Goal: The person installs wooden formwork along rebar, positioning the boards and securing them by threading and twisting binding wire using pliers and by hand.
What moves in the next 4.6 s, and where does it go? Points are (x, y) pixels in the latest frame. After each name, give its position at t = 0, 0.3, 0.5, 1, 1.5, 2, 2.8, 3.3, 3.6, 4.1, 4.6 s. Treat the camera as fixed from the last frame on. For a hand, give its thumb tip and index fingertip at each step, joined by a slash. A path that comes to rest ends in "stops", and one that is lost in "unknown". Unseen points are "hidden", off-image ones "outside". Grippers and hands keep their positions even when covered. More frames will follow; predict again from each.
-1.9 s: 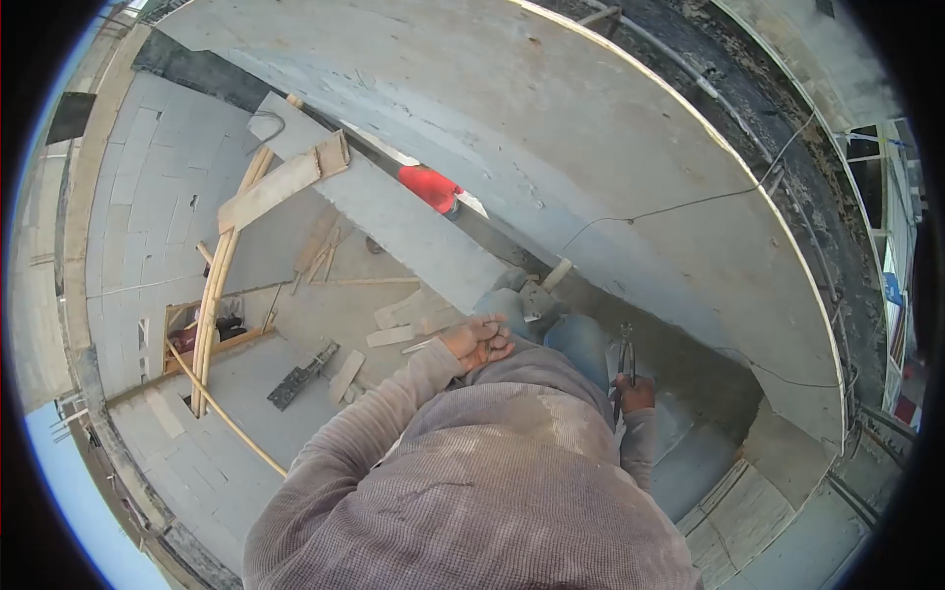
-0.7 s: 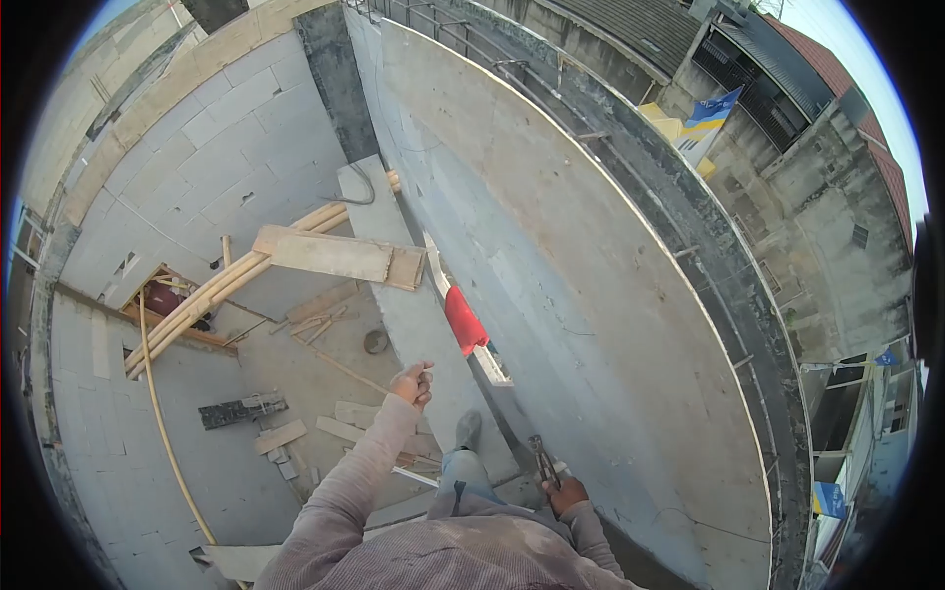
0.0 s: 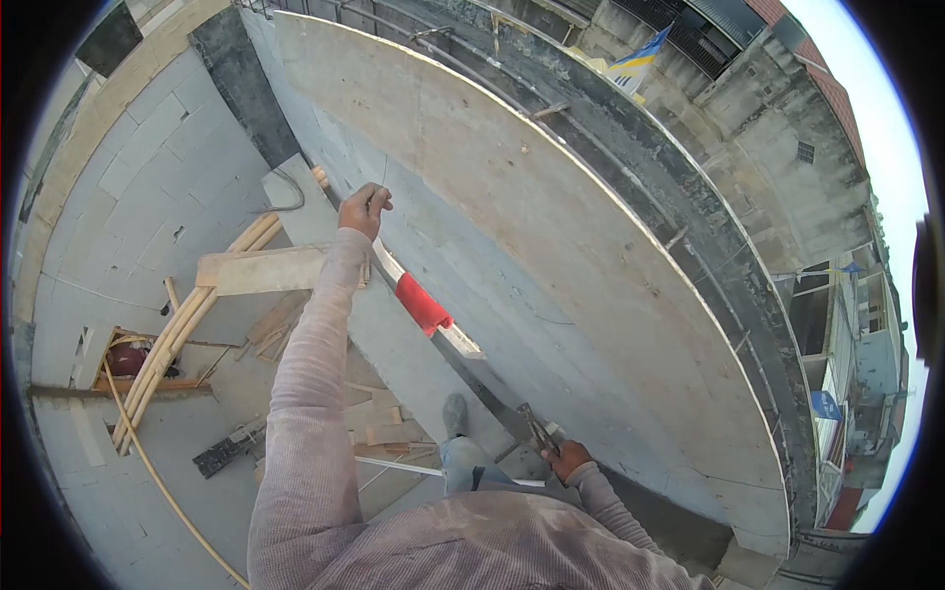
steel end-cutting pliers: (540, 432) (514, 395) (457, 320) (393, 256) (392, 241) (391, 241) (496, 365) (644, 438) (692, 470) (681, 492) (713, 538)
short piece of thin binding wire: (384, 177) (392, 223) (380, 225) (366, 261) (368, 258) (370, 257) (392, 312) (605, 436) (657, 477) (657, 510) hidden
left hand: (384, 188)/(383, 188) (401, 266)/(410, 262) (370, 269)/(383, 266) (359, 273)/(374, 275) (363, 273)/(378, 276) (363, 270)/(377, 271) (395, 334)/(403, 326) (601, 455)/(606, 440) (641, 508)/(635, 508) (641, 520)/(640, 524) (661, 536)/(650, 544)
right hand: (541, 451)/(552, 461) (516, 421)/(519, 436) (462, 356)/(459, 364) (390, 287)/(393, 297) (390, 273)/(396, 293) (382, 268)/(388, 297) (473, 403)/(476, 403) (615, 472)/(616, 467) (654, 505)/(654, 497) (671, 504)/(674, 495) (699, 551)/(696, 544)

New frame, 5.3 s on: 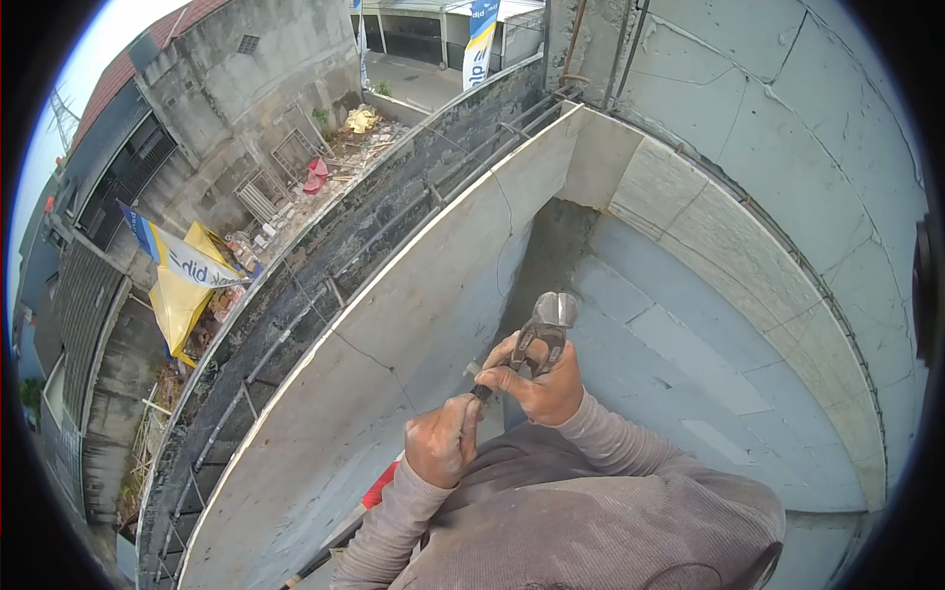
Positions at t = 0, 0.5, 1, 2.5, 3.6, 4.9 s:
steel end-cutting pliers: (534, 342) (589, 298) (607, 263) (570, 234) (589, 244) (561, 221)
short piece of thin binding wire: hidden (511, 343) (564, 304) hidden hidden hidden
long plywood formwork board: (362, 361) (362, 361) (362, 361) (462, 265) (484, 257) (452, 214)
left hand: (475, 404)/(469, 409) (479, 340)/(494, 352) (574, 325)/(560, 297) (482, 217)/(439, 173) (472, 227)/(429, 166) (535, 142)/(512, 144)
right hand: (481, 377)/(488, 372) (529, 343)/(533, 340) (573, 313)/(573, 318) (579, 230)/(574, 262) (564, 230)/(573, 249) (564, 227)/(571, 251)

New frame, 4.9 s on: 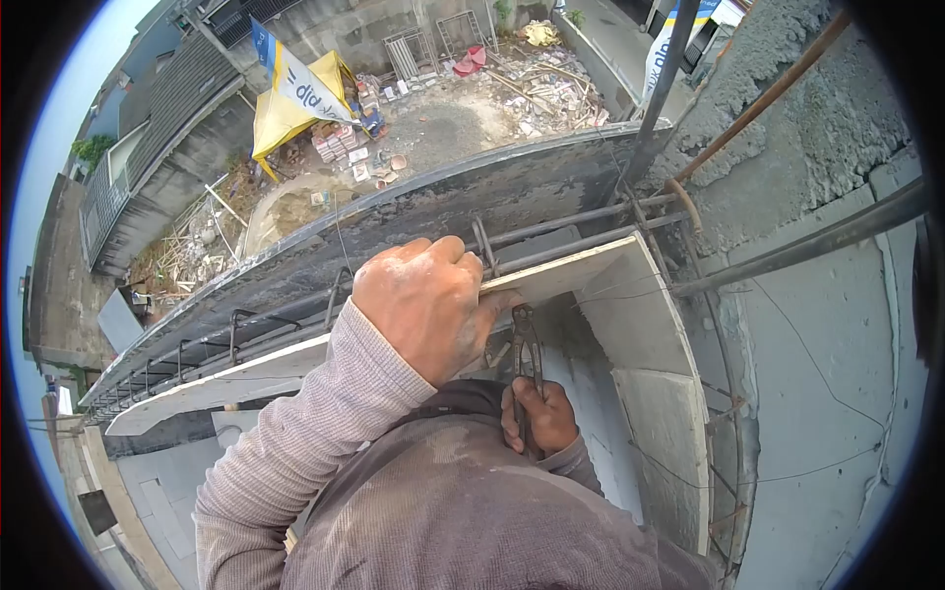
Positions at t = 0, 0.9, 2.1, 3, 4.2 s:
steel end-cutting pliers: (527, 366) (500, 399) hidden hidden hidden
long plywood formwork board: (317, 358) (300, 372) (339, 359) stops
left hand: (504, 303)/(455, 297) (510, 328)/(446, 297) (398, 454)/(407, 431) (376, 514)/(394, 499) (468, 247)/(530, 168)
right hand: (519, 379)/(505, 405) (519, 426)/(529, 415) (468, 447)/(463, 444) (476, 438)/(470, 424) (581, 334)/(586, 327)

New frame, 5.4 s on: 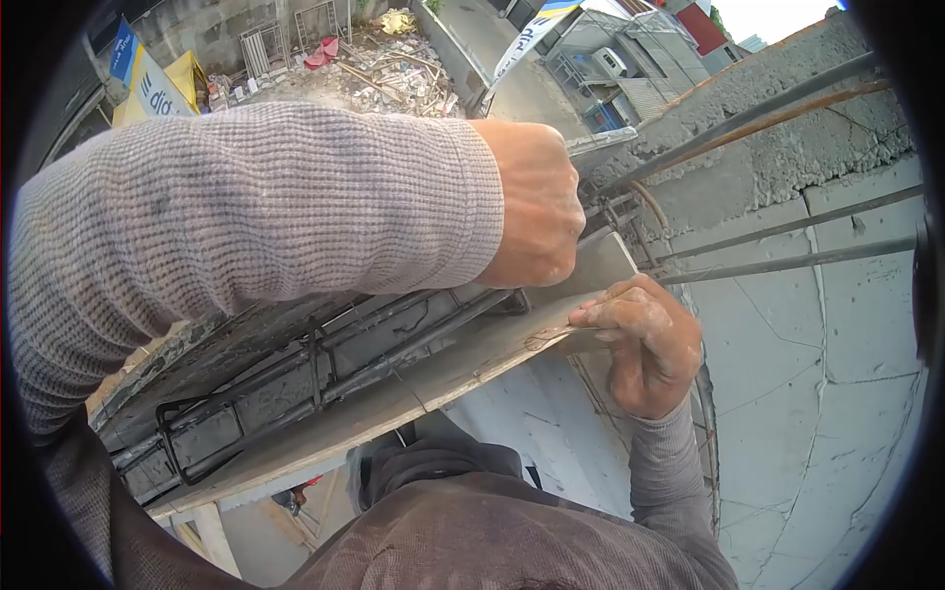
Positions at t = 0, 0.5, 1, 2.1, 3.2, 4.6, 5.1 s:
short piece of thin binding wire: (558, 333) (590, 265) hidden hidden hidden (601, 319) hidden
long plywood formwork board: (347, 428) (347, 428) (347, 428) (347, 428) (332, 473) (370, 439) (358, 430)
left hand: (495, 236)/(491, 235) (510, 238)/(503, 235) (511, 249)/(509, 242) (509, 250)/(499, 239) (491, 322)/(472, 304) (519, 316)/(466, 302) (515, 317)/(470, 277)
right hand: (583, 327)/(592, 317) (626, 243)/(593, 237) (590, 298)/(586, 258) (541, 318)/(532, 244) (534, 296)/(562, 260) (593, 253)/(594, 244) (626, 276)/(636, 262)

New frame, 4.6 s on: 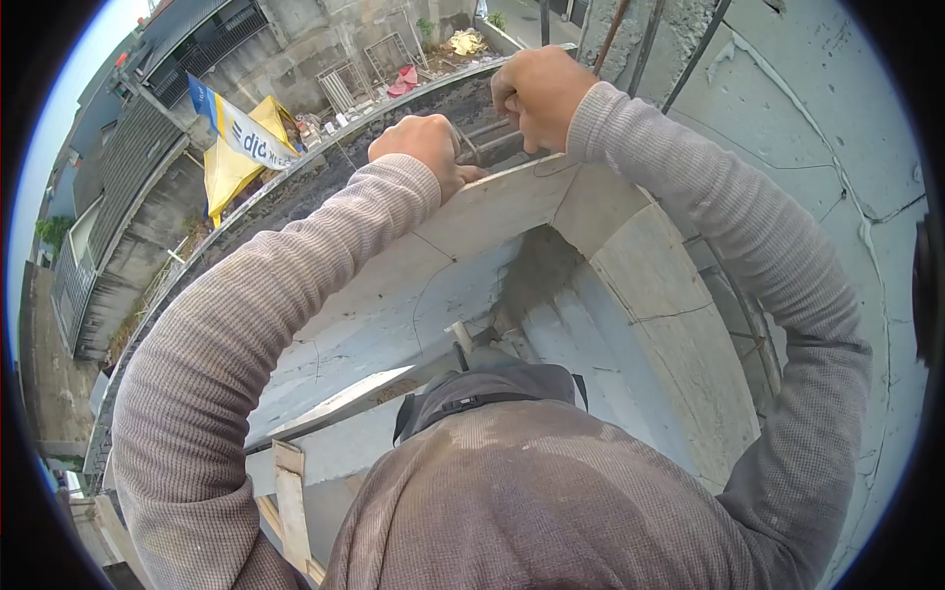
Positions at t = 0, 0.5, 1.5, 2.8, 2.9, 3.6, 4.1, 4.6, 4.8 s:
short piece of thin binding wire: (552, 173) hidden hidden (481, 161) (475, 162) (470, 162) (479, 163) (487, 163) (479, 163)
long plywood formwork board: (376, 288) (370, 284) (365, 302) (366, 294) (365, 300) (357, 304) (364, 302) (381, 290) (383, 291)
left hand: (482, 180)/(441, 175) (479, 181)/(445, 160) (479, 180)/(443, 153) (472, 172)/(462, 143) (473, 173)/(465, 145) (477, 177)/(455, 160) (475, 173)/(463, 157) (479, 178)/(471, 131) (476, 175)/(461, 137)
right hand: (515, 115)/(515, 110) (536, 119)/(543, 107) (539, 152)/(543, 137) (490, 164)/(485, 146) (490, 168)/(485, 152) (485, 168)/(472, 150) (479, 171)/(463, 159) (497, 152)/(502, 149) (497, 160)/(496, 156)

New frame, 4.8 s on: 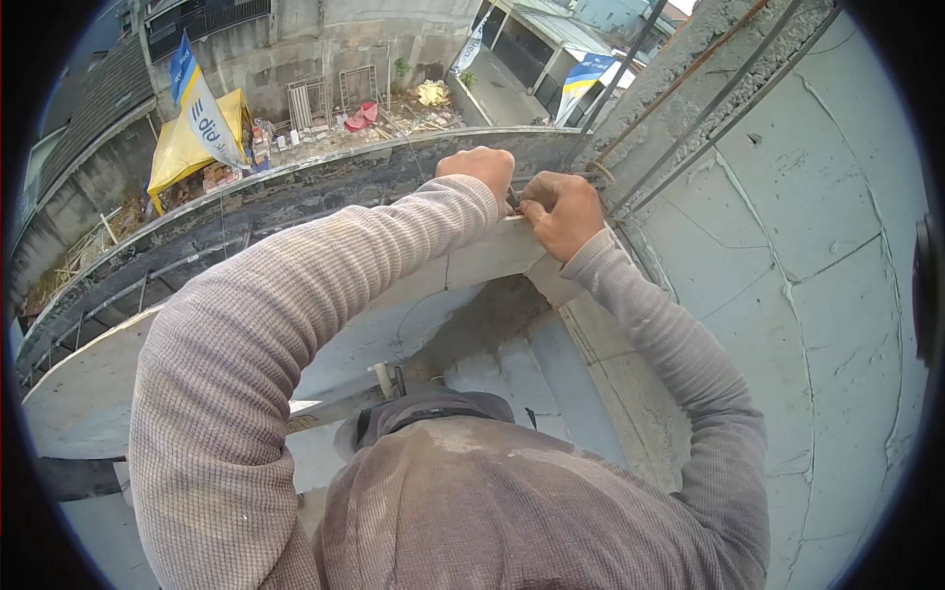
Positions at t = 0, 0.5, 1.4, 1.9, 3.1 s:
long plywood formwork board: (396, 298) (397, 300) (419, 285) (428, 282) (417, 285)
left hand: (507, 214)/(498, 179) (498, 207)/(490, 185) (496, 199)/(493, 183) stops
right hand: (532, 206)/(531, 203) (530, 210)/(517, 196) (512, 205)/(513, 194) (531, 203)/(528, 192) (516, 203)/(530, 195)

